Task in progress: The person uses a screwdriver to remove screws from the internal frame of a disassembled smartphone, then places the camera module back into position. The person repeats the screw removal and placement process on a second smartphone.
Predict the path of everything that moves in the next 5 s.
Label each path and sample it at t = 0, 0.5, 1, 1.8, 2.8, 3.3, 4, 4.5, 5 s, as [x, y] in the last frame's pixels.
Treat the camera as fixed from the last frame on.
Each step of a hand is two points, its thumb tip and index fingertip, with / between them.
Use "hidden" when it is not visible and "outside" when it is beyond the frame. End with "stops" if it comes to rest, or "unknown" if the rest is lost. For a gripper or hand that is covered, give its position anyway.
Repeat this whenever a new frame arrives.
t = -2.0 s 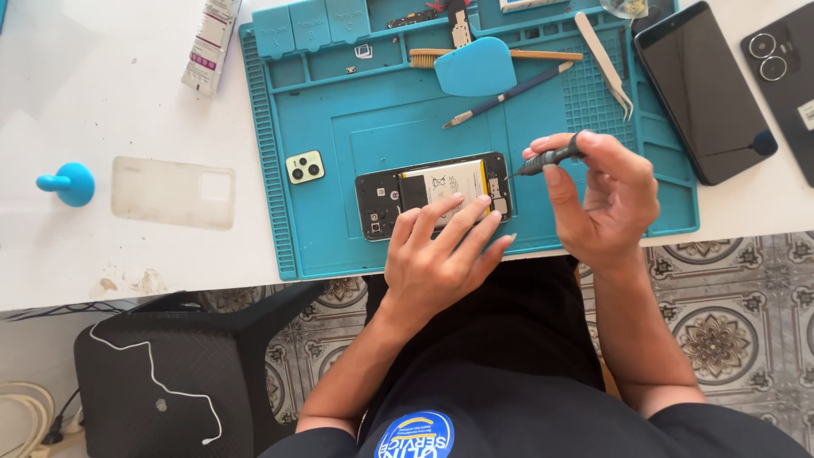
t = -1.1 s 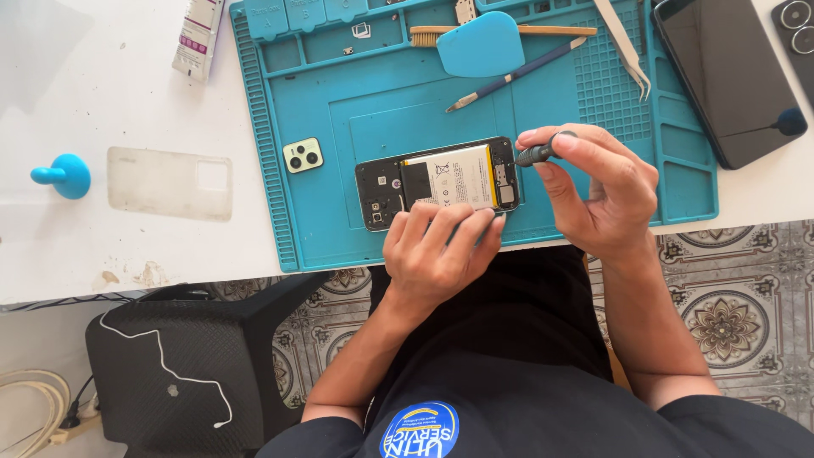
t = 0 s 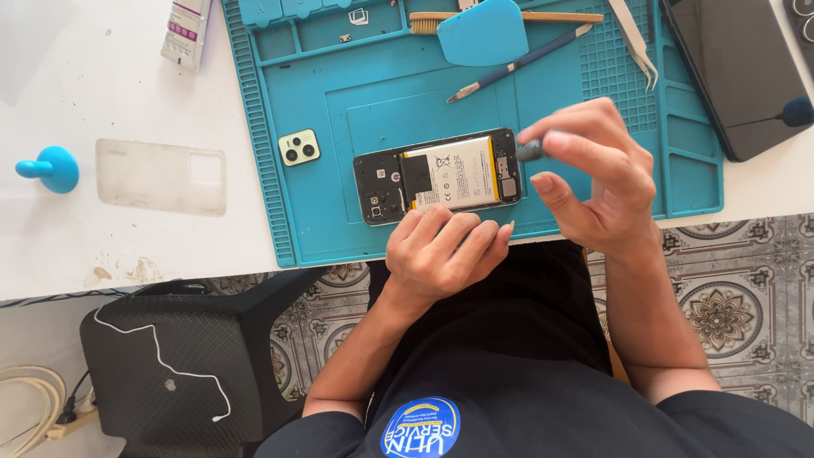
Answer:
gray precision screwdriver: [533, 150] [538, 145] [538, 147] [541, 137] [481, 219] [471, 205] [422, 198] [419, 187] [409, 177]
left hand: [504, 218]/[483, 230] [510, 229]/[493, 228] [365, 134]/[364, 111] [381, 131]/[376, 122] [382, 192]/[386, 195] [386, 195]/[388, 195] [367, 196]/[362, 201] [369, 198]/[360, 201] [326, 207]/[348, 197]
right hand: [526, 181]/[547, 137] [529, 172]/[557, 125] [525, 169]/[557, 126] [526, 165]/[564, 112] [477, 223]/[549, 217] [463, 209]/[534, 198] [418, 212]/[462, 177] [413, 202]/[460, 170] [414, 188]/[434, 154]

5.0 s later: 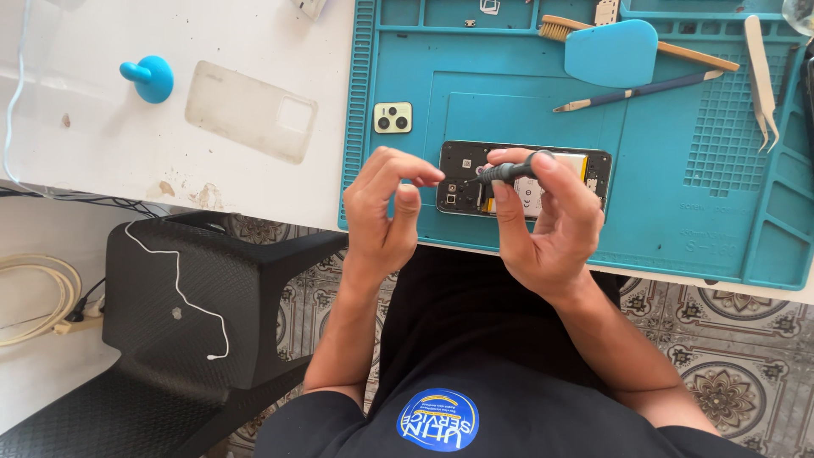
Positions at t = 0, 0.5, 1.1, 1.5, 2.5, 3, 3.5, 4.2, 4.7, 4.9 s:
gray precision screwdriver: [505, 172] [488, 174] [472, 175] [468, 188] [468, 189] [460, 192] [454, 189] [688, 129] [665, 160] [664, 163]
opened smartphone with exposed battery: [524, 182] [524, 182] [524, 182] [524, 182] [524, 182] [524, 182] [524, 182] [515, 182] [513, 187] [504, 183]
left hand: [420, 180]/[433, 177] [427, 216]/[417, 234] [435, 221]/[422, 238] [438, 220]/[424, 237] [440, 216]/[425, 236] [443, 215]/[425, 235] [445, 213]/[423, 230] [495, 242]/[466, 128] [496, 234]/[481, 152] [486, 231]/[475, 154]
right hand: [500, 184]/[545, 155] [479, 187]/[511, 166] [475, 183]/[486, 163] [478, 197]/[486, 183] [452, 198]/[481, 182] [454, 197]/[475, 187] [449, 193]/[464, 185] [663, 155]/[696, 99] [657, 162]/[675, 113] [654, 165]/[671, 119]

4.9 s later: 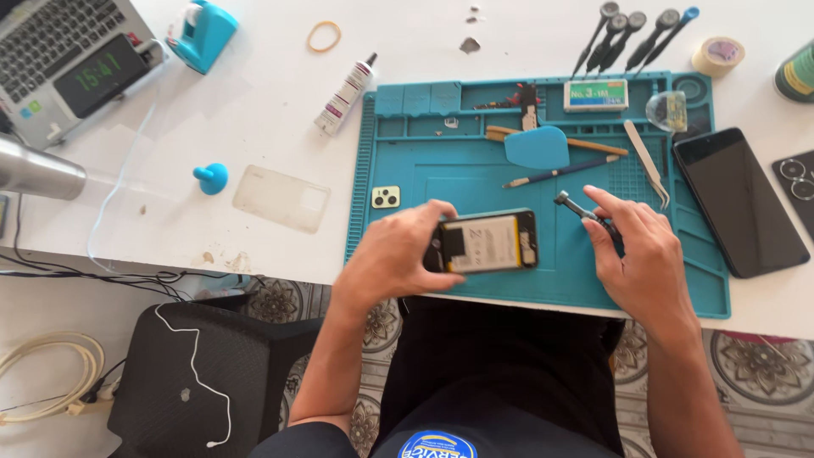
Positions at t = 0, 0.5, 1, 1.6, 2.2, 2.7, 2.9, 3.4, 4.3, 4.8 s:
gray precision screwdriver: [593, 220] [589, 219] [595, 220] [596, 219] [592, 219] [590, 219] [589, 219] [587, 218] [578, 235] [572, 246]
opened smartphone with exposed battery: [476, 243] [450, 241] stops
pale green camera module cover: [385, 197] [384, 194] [384, 190] [406, 255] stops
translucent phone back cover: [280, 198] [280, 198] [280, 198] [280, 198] [280, 198] [288, 212] [290, 214] [248, 245] [470, 272] [440, 234]
left hand: [461, 280]/[448, 220] [436, 270]/[430, 204] [395, 205]/[381, 183] [411, 270]/[410, 243] [379, 243]/[345, 173] [334, 227]/[311, 195] [338, 235]/[312, 202] [284, 257]/[282, 235] [415, 259]/[428, 256] [420, 276]/[384, 200]
right hand: [587, 223]/[589, 188] [585, 222]/[588, 190] [588, 221]/[592, 195] [589, 220]/[594, 197] [587, 220]/[591, 197] [585, 221]/[589, 198] [585, 221]/[587, 200] [584, 220]/[586, 201] [499, 317]/[491, 256] [452, 272]/[452, 224]

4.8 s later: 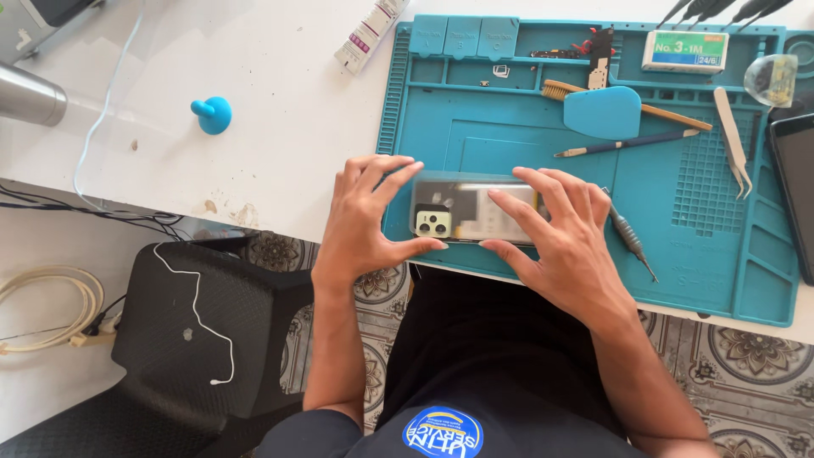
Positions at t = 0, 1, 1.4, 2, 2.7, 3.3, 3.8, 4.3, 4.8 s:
opened smartphone with exposed battery: [478, 212] [483, 212] [484, 212] [482, 212] [485, 213] [493, 211] [492, 209] [430, 155] [323, 151]
translucent phone back cover: [481, 206] [482, 212] [483, 212] [482, 212] [488, 212] [497, 211] [496, 210] [433, 155] [325, 147]
left hand: [447, 248]/[414, 158] [446, 250]/[428, 178] [446, 252]/[428, 179] [445, 250]/[427, 180] [488, 235]/[481, 170] [488, 222]/[500, 172] [503, 249]/[500, 174] [445, 191]/[408, 129] [351, 159]/[294, 140]
right hand: [484, 247]/[492, 193] [490, 251]/[487, 215] [492, 250]/[491, 212] [493, 252]/[493, 214] [493, 252]/[493, 212] [502, 294]/[520, 226] [512, 293]/[533, 223] [529, 290]/[549, 224] [521, 289]/[543, 224]

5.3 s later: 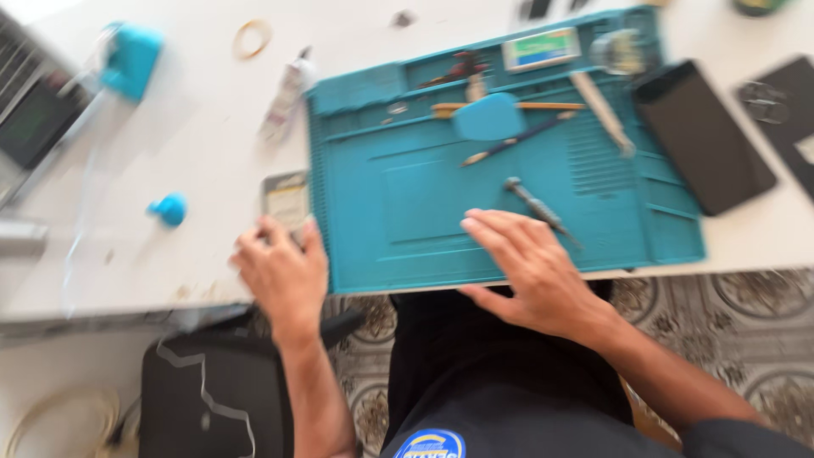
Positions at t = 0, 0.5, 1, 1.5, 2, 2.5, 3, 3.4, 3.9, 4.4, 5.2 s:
gray precision screwdriver: [542, 211] [542, 211] [542, 211] [542, 211] [542, 211] [542, 211] [544, 199] [569, 180] [545, 155] [549, 198] [543, 193]
black smartphone with open back: [703, 137] [676, 114] [704, 110] [724, 97] [547, 196] [449, 186] [384, 188] [379, 214] [371, 220] [377, 219] [425, 219]
left hand: [311, 226]/[266, 222] [306, 213]/[262, 201] [406, 222]/[392, 195] [408, 221]/[396, 198] [461, 250]/[449, 216] [422, 203]/[434, 189] [383, 189]/[394, 171] [333, 196]/[389, 176] [302, 204]/[373, 181] [307, 205]/[381, 178] [360, 192]/[437, 167]
right hand: [469, 293]/[468, 226] [641, 165]/[720, 104] [684, 136]/[727, 94] [778, 81]/[709, 78] [589, 182]/[561, 196] [498, 233]/[486, 193] [522, 195]/[537, 193] [565, 180]/[576, 173] [552, 171]/[545, 143] [567, 176]/[558, 205] [530, 198]/[534, 171]

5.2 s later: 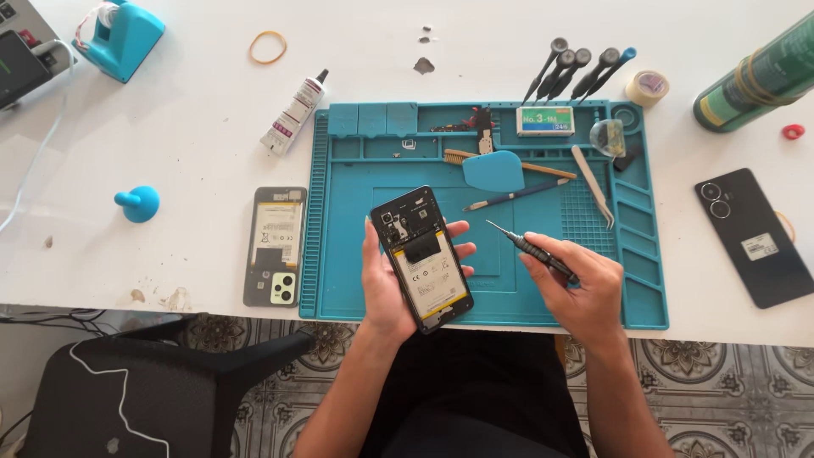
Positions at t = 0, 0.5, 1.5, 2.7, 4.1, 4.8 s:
gray precision screwdriver: [537, 253] [531, 264] [510, 280] [507, 275] [490, 280] [487, 287]
black smartphone with open back: [422, 260] [418, 258] [391, 253] [391, 255] [363, 259] [382, 255]
left hand: [364, 224]/[441, 212] [365, 231]/[427, 202] [407, 248]/[392, 204] [401, 249]/[390, 206] [374, 278]/[383, 220] [405, 297]/[416, 219]
right hand: [524, 255]/[530, 231] [518, 264]/[520, 245] [493, 271]/[508, 277] [483, 289]/[511, 246] [478, 286]/[469, 267] [469, 294]/[467, 280]

